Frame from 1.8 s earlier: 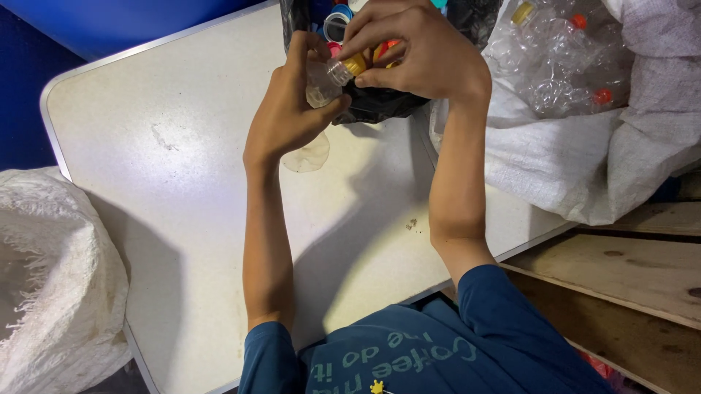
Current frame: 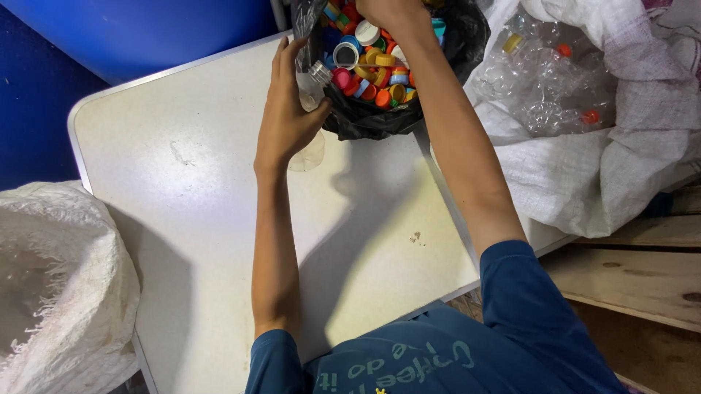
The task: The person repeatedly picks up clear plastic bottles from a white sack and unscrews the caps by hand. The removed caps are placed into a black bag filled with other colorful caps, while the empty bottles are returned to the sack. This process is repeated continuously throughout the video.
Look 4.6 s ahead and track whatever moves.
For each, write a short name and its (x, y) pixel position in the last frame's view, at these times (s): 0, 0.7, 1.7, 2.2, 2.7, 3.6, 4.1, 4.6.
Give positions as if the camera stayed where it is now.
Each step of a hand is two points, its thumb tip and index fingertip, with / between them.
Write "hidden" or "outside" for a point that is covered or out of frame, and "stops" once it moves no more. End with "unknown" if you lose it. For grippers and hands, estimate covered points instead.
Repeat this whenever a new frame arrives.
crumpled clear plastic bottle: (309, 115) (303, 116) (303, 116) (318, 73) (319, 77) (282, 74) (286, 78) (555, 84)
teal bottle cap: hidden (317, 65) (348, 40) (365, 25) (393, 56) (338, 72) (358, 57) (638, 82)
left hand: (327, 101)/(303, 37) (321, 98)/(301, 54) (333, 112)/(304, 55) (270, 77)/(303, 57) (287, 107)/(256, 29) (289, 89)/(232, 43) (303, 94)/(241, 59) (486, 145)/(467, 63)
right hand: outside/(373, 7) (337, 73)/(310, 53) (312, 61)/(327, 71) (374, 12)/(376, 37) (406, 37)/(395, 33) (327, 44)/(343, 62) (337, 85)/(336, 51) (575, 97)/(615, 79)

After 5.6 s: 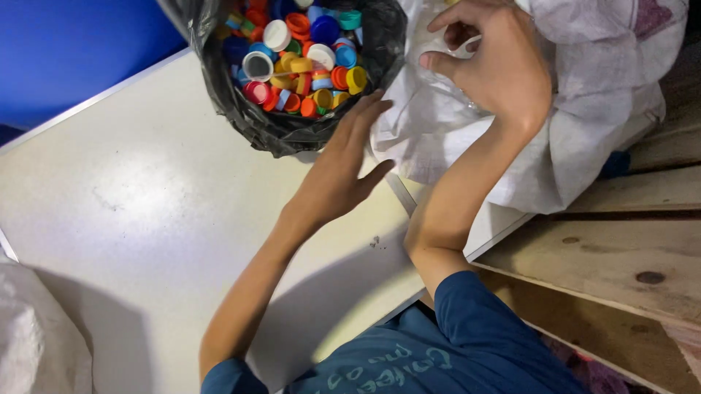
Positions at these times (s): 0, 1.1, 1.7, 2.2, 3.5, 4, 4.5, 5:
clear bottle with yellow neck ring: hidden hidden hidden outside (188, 120) (167, 117) (171, 122) (174, 125)
frayed white woven sack: (38, 334) outside outside outside outside stops
left hand: (388, 166)/(381, 101) outside outside outside (229, 126)/(185, 98) (204, 117)/(157, 97) (206, 128)/(162, 103) (210, 130)/(163, 108)
right hand: (427, 60)/(437, 31) (11, 357)/outside outside outside (200, 44)/(207, 43) (272, 25)/(282, 12) (279, 6)/(289, 5) (230, 42)/(230, 22)

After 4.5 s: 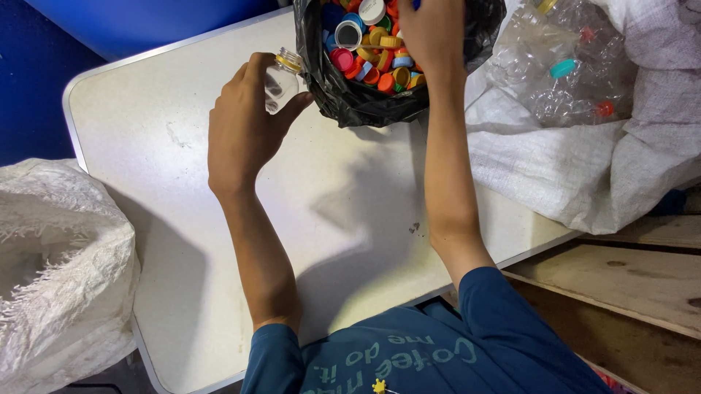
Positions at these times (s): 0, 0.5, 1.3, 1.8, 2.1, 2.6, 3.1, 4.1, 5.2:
clear bottle with yellow neck ring: (280, 85) (282, 89) (281, 90) (282, 94) (280, 96) (278, 95) (280, 97) (278, 98) (278, 116)
left hand: (312, 98)/(276, 64) (314, 101)/(275, 69) (312, 104)/(274, 68) (311, 106)/(274, 72) (312, 108)/(274, 72) (309, 108)/(271, 72) (309, 111)/(274, 76) (309, 112)/(272, 72) (323, 131)/(304, 89)
right hand: outside (339, 15)/outside (348, 14)/outside unknown

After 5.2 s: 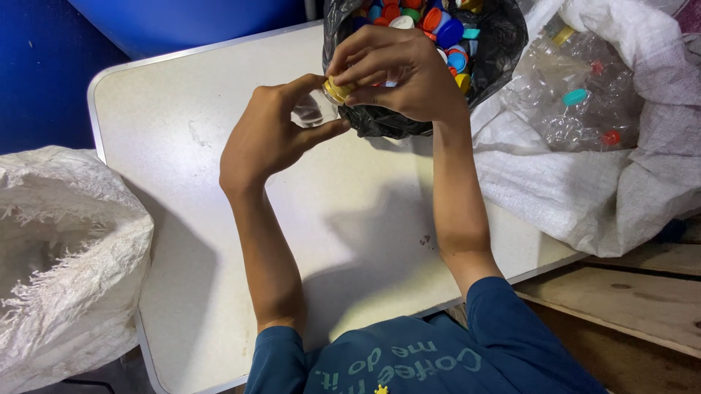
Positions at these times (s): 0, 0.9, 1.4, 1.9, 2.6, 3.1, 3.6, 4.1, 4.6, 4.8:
clear bottle with yellow neck ring: (307, 112) (283, 119) (289, 126) (263, 108) (258, 111) (253, 114) (258, 104) (310, 107) (324, 107) (321, 104)
gold bottle cap: (340, 89) (327, 97) (321, 102) (306, 84) (300, 89) (297, 100) outside (435, 16) stops
small white stick: hidden hidden hidden hidden hidden hidden hidden hidden (376, 50) (367, 29)
left hand: (349, 130)/(333, 88) (330, 139)/(310, 106) (332, 149)/(316, 118) (312, 117)/(287, 88) (308, 122)/(288, 91) (296, 129)/(280, 97) (303, 114)/(275, 85) (352, 123)/(331, 90) (360, 124)/(346, 92) (358, 118)/(337, 91)
right hand: (344, 101)/(337, 76) (303, 91)/(332, 95) (308, 106)/(333, 98) (327, 48)/(308, 24) (309, 60)/(302, 47) (292, 84)/(309, 101) (427, 2)/outside (396, 68)/(387, 51) (387, 56)/(382, 41) (392, 40)/(385, 32)

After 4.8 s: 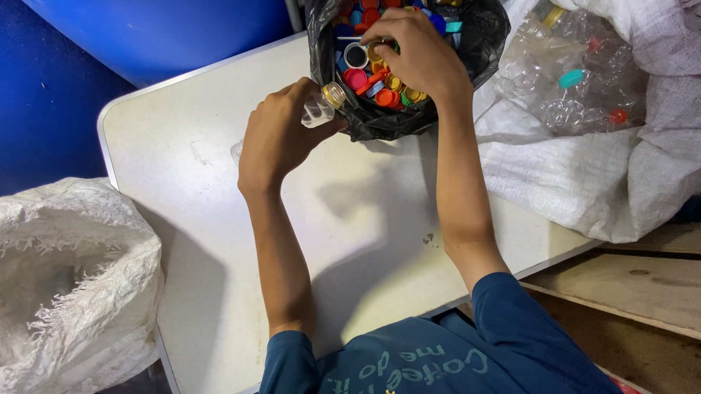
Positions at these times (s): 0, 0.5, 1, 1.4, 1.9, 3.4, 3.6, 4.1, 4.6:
clear bottle with yellow neck ring: (307, 115) (307, 113) (293, 115) (297, 129) (271, 134) (285, 134) (288, 139) (291, 126) (281, 129)
gold bottle cap: hidden (354, 54) (307, 92) (319, 112) (302, 116) (313, 112) (315, 107) (319, 95) (343, 83)
left hand: (343, 125)/(321, 101) (342, 124)/(319, 98) (329, 122)/(302, 99) (337, 142)/(323, 113) (317, 139)/(299, 116) (318, 146)/(308, 124) (320, 156)/(313, 141) (326, 128)/(309, 108) (316, 132)/(301, 109)
right hand: (374, 46)/(367, 40) (354, 42)/(357, 36) (312, 93)/(299, 78) (328, 120)/(309, 99) (302, 124)/(297, 99) (292, 95)/(323, 105) (293, 120)/(322, 117) (302, 75)/(330, 100) (302, 83)/(320, 107)

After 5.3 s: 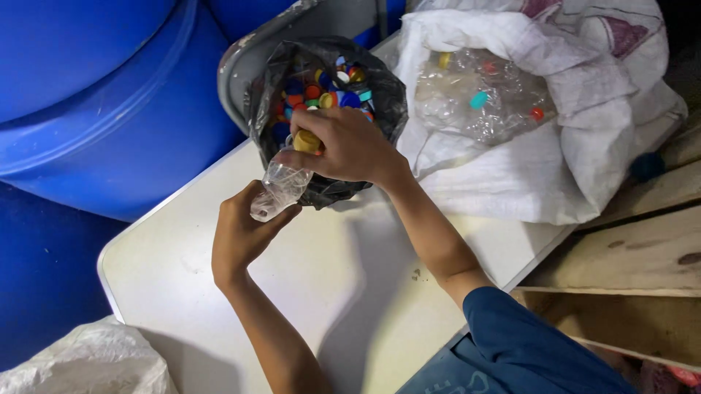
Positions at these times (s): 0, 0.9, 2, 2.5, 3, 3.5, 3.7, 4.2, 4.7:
clear bottle with yellow neck ring: (282, 184) (485, 105) hidden hidden hidden hidden hidden hidden (453, 138)
gold bottle cap: (307, 141) (477, 85) hidden hidden hidden hidden hidden hidden (437, 114)
clear bottle with red neck ring: hidden hidden hidden hidden hidden outside outside (108, 346) (227, 227)
frayed white woven sack: (88, 363) (88, 363) (88, 363) outside outside outside outside stops
left hand: (298, 208)/(280, 195) (471, 160)/(470, 120) (156, 365)/(136, 354) outside (86, 365)/(70, 364) (40, 391)/outside outside (85, 351)/(61, 334) (244, 200)/(228, 209)
right hand: (279, 165)/(307, 140) (488, 100)/(487, 67) (217, 274)/(199, 267) outside outside/(61, 382) outside/(61, 357) outside (161, 339)/(151, 327) (263, 249)/(259, 232)

